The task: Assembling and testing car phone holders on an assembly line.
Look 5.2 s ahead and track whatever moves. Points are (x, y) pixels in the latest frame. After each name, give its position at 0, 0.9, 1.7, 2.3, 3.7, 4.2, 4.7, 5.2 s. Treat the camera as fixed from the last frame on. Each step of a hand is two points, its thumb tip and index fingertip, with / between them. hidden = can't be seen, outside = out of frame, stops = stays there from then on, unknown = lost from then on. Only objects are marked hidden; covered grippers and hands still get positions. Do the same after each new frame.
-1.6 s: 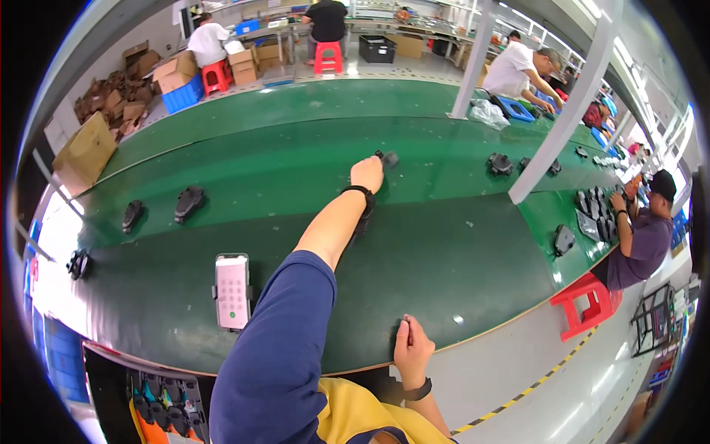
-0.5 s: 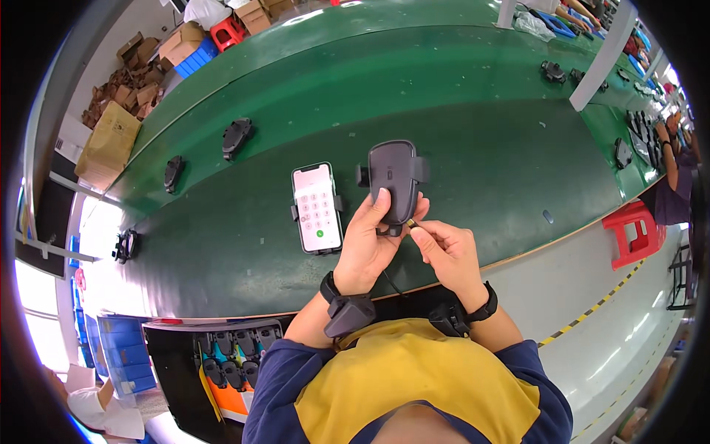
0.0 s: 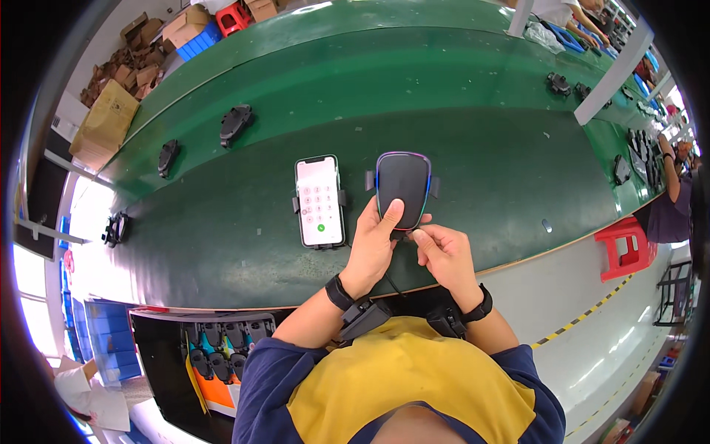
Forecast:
black car phone holder: (402, 190) (431, 190) stops
black car phone holder: (319, 204) (326, 203) (339, 206) (352, 202) (300, 184) (375, 204) (382, 207) (387, 204)
smartphone with lit dial screen: (319, 201) (319, 201) (427, 140) (438, 181) stops
black charging cable: (408, 235) (459, 250) stops
black charging cable: (393, 285) (393, 285) (393, 285) (393, 285) (414, 243) (402, 257) (412, 263) (413, 257)
left hand: (397, 199)/(406, 191) (342, 234)/(289, 182) (336, 219)/(306, 207) (352, 223)/(332, 214) (303, 200)/(305, 187) (375, 229)/(376, 215) (380, 227)/(380, 213) (381, 224)/(382, 211)
right hand: (419, 232)/(414, 240) (359, 151)/(359, 142) (452, 103)/(446, 109) (470, 168)/(465, 162) (404, 254)/(399, 251) (398, 268)/(391, 267) (404, 273)/(399, 274) (406, 268)/(399, 272)

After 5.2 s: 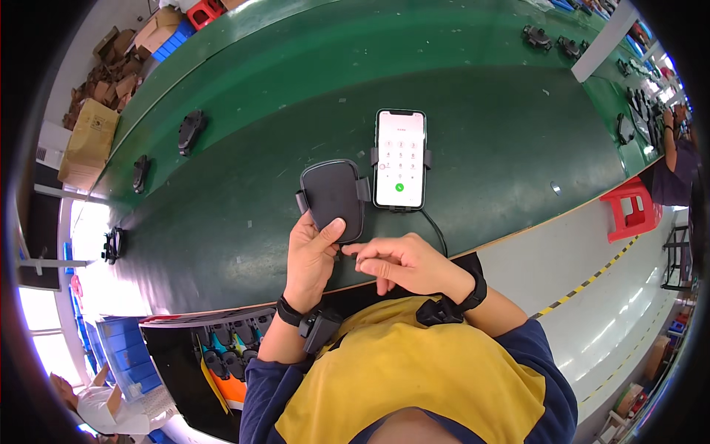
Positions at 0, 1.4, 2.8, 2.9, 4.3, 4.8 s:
black car phone holder: (334, 201) (278, 74) (259, 80) stops
black charging cable: (361, 264) (482, 190) (499, 183) stops
left hand: (337, 218)/(340, 202) (288, 95)/(273, 76) (291, 108)/(297, 108) (291, 108)/(297, 108) (278, 109)/(292, 115) (286, 107)/(301, 114)
right hand: (368, 267)/(362, 271) (486, 189)/(484, 189) (500, 185)/(497, 184) stops

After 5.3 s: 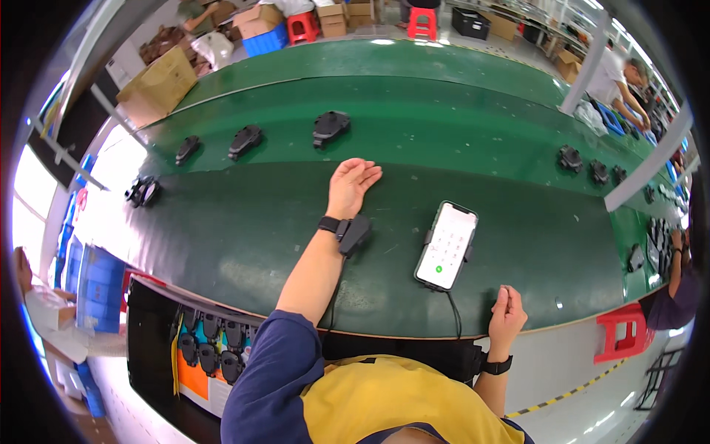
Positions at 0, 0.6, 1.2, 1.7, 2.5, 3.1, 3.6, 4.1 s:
black charging cable: (503, 289) (516, 296) (521, 299) (514, 298) (518, 298) (518, 299) stops
left hand: (353, 159)/(362, 167) (359, 159)/(368, 170) (366, 163)/(373, 170) (367, 163)/(373, 169) (381, 163)/(387, 171) (459, 380)/(464, 375) outside outside
right hand: (504, 290)/(502, 287) (512, 298)/(506, 306) (519, 298)/(520, 290) (531, 298)/(529, 286) (527, 293)/(525, 285) (530, 293)/(528, 285) (533, 293)/(530, 285) (537, 292)/(534, 285)

